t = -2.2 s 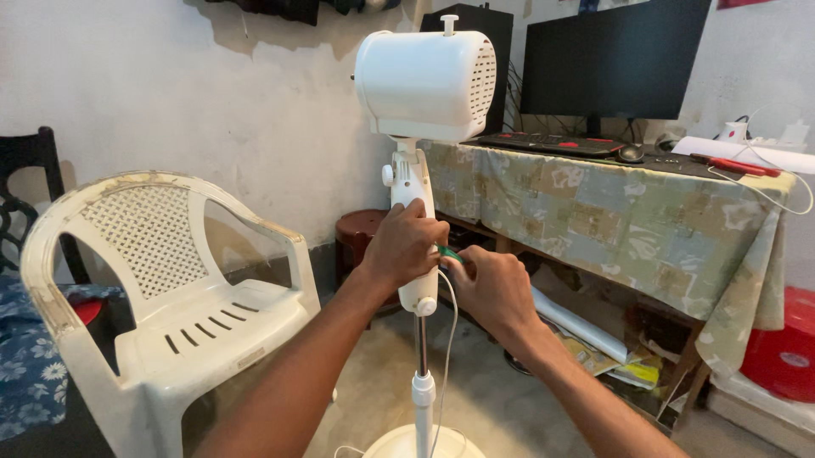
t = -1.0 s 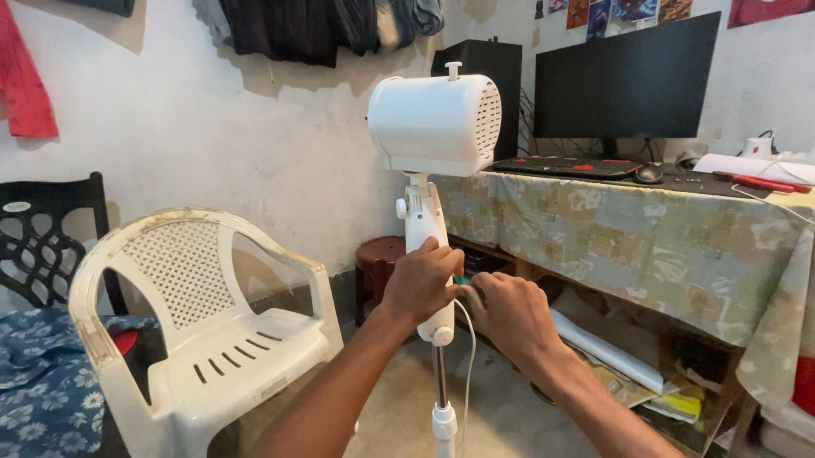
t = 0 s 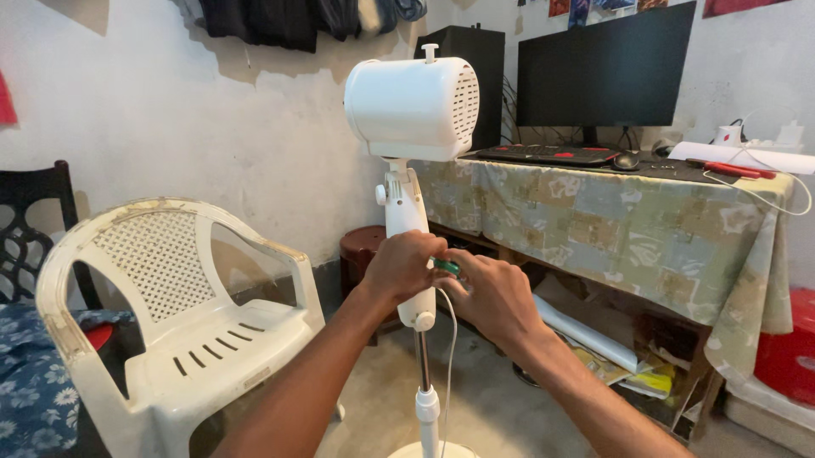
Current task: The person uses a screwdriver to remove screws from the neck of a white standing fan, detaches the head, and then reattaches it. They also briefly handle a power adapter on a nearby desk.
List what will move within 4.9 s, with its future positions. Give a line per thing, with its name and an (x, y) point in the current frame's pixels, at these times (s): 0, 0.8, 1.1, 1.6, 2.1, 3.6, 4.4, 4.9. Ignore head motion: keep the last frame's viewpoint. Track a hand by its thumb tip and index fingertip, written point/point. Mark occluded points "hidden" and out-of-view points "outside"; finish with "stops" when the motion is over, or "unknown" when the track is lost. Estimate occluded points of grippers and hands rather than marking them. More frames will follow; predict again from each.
green screwdriver: (447, 266) (448, 271) (445, 266) (444, 265) (444, 265) (476, 273) (462, 271) (452, 263)
left hand: (447, 276)/(439, 259) (448, 278)/(436, 261) (443, 269)/(446, 261) (446, 274)/(446, 263) (447, 275)/(449, 256) (447, 258)/(411, 238) (436, 260)/(410, 248) (438, 263)/(410, 250)
right hand: (443, 283)/(448, 257) (447, 281)/(453, 270) (452, 287)/(444, 261) (454, 289)/(445, 272) (448, 287)/(446, 266) (494, 278)/(492, 275) (477, 279)/(479, 277) (461, 273)/(463, 270)

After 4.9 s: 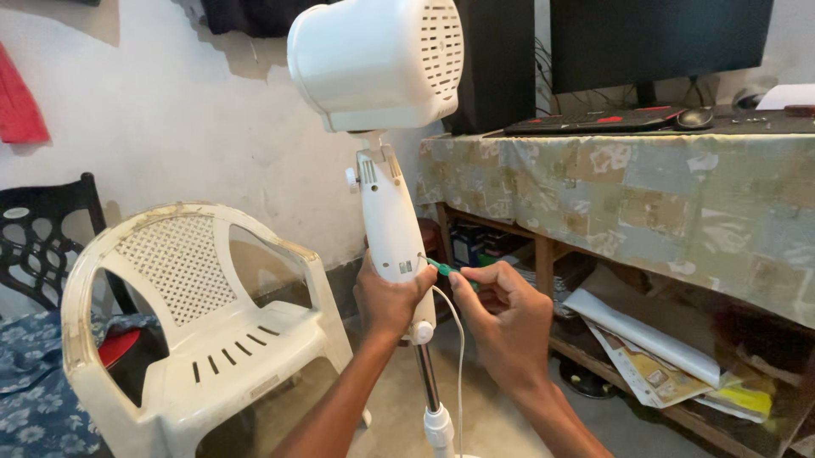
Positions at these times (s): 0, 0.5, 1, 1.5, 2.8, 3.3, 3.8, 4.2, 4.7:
white standing fan: (391, 225) (389, 228) (390, 231) (396, 221) (374, 220) stops
green screwdriver: (446, 270) (438, 273) (444, 275) (430, 294) hidden (405, 272) (403, 275) stops
left hand: (434, 268)/(402, 252) (427, 271)/(405, 257) (430, 271)/(411, 256) (436, 272)/(407, 252) (400, 286)/(403, 267) (402, 286)/(404, 265) (405, 279)/(402, 270) (403, 290)/(412, 273) (404, 281)/(394, 268)
right hand: (456, 282)/(461, 278) (433, 281)/(445, 280) (442, 283)/(453, 281) (432, 314)/(445, 307) (401, 293)/(409, 278) (398, 281)/(416, 279) (402, 278)/(417, 306) (426, 302)/(427, 293) (398, 288)/(414, 288)

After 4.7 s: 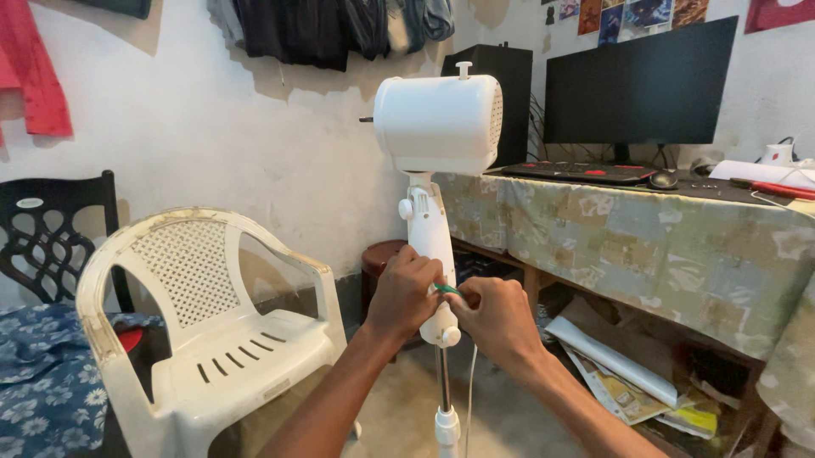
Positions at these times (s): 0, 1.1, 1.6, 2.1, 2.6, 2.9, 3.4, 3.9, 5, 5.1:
green screwdriver: (447, 290) (460, 293) (454, 290) (448, 287) (445, 284) (457, 292) (446, 284) hidden (487, 270) hidden
left hand: (447, 292)/(441, 281) (445, 293)/(449, 281) (446, 299)/(454, 282) (449, 301)/(451, 277) (453, 293)/(445, 275) (442, 293)/(444, 280) (448, 293)/(451, 278) (449, 292)/(451, 278) (396, 214)/(421, 217) (405, 215)/(436, 218)
right hand: (447, 297)/(458, 299) (451, 302)/(452, 285) (461, 306)/(454, 292) (455, 299)/(456, 290) (450, 292)/(454, 285) (449, 304)/(447, 281) (458, 302)/(448, 284) (460, 301)/(448, 281) (506, 243)/(490, 235) (483, 237)/(475, 228)

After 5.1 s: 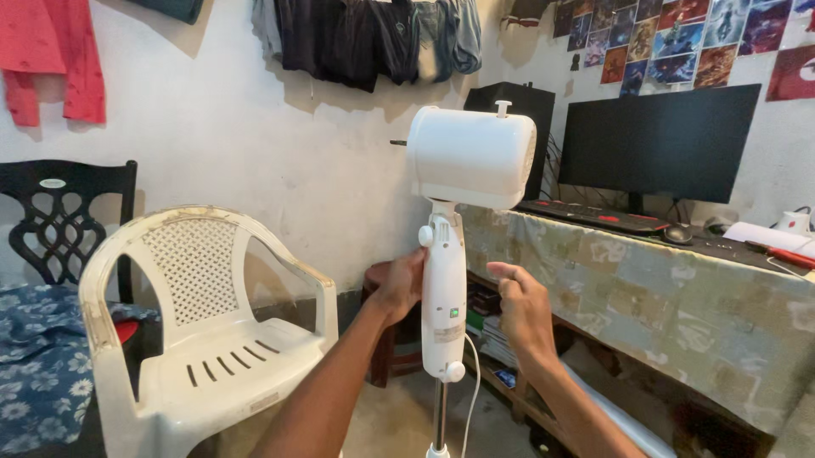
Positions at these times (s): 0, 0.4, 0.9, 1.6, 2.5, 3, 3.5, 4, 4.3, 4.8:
green screwdriver: hidden hidden hidden (520, 334) (514, 424) (502, 405) (490, 387) (478, 368) hidden hidden
left hand: (422, 244)/(453, 251) (425, 251)/(457, 253) (424, 248)/(456, 255) (456, 309)/(437, 284) (476, 365)/(428, 332) (462, 318)/(441, 308) (466, 322)/(455, 312) stops
right hand: (501, 277)/(493, 266) (428, 265)/(465, 266) (429, 265)/(466, 264) (505, 332)/(507, 318) (536, 392)/(508, 408) (462, 367)/(469, 385) (445, 383)/(462, 370) (448, 369)/(471, 371) (440, 386)/(465, 358) (440, 377)/(463, 362)

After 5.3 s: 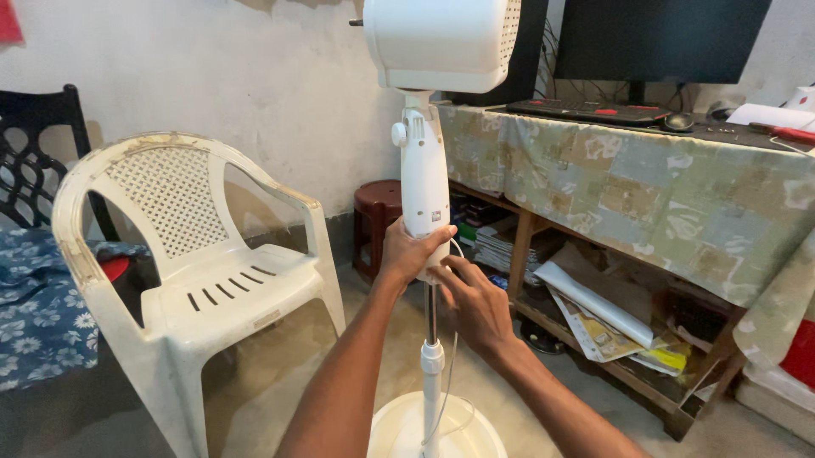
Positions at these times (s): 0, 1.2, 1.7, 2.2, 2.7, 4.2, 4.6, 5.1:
right hand: (436, 292)/(438, 267) (432, 270)/(451, 261) (434, 288)/(446, 265) (448, 292)/(440, 280) (432, 284)/(438, 272) (431, 275)/(446, 266) (456, 295)/(439, 285) (430, 273)/(445, 273)

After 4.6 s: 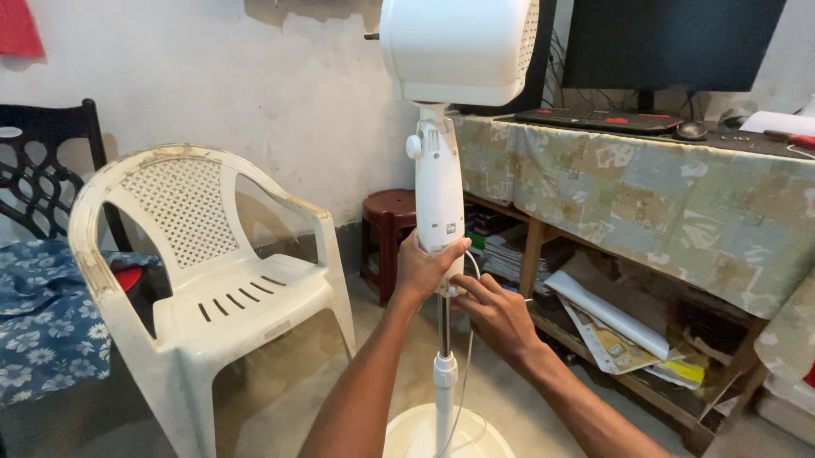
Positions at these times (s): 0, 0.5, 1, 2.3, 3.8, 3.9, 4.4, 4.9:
green screwdriver: hidden hidden hidden hidden (594, 297) (599, 304) (694, 176) (812, 18)
white round locking knob: (457, 288) (457, 287) (454, 287) (457, 291) (573, 294) (573, 296) (633, 174) (716, 8)
left hand: (466, 241)/(453, 231) (466, 242)/(454, 232) (464, 242)/(452, 233) (465, 242)/(452, 233) (516, 295)/(479, 259) (555, 289)/(528, 256) (687, 94)/(666, 112) outside/(708, 14)
right hand: (472, 309)/(455, 300) (445, 287)/(460, 287) (454, 316)/(461, 299) (446, 295)/(460, 285) (567, 291)/(567, 286) (566, 282)/(563, 279) (671, 122)/(657, 127) (772, 19)/(756, 35)

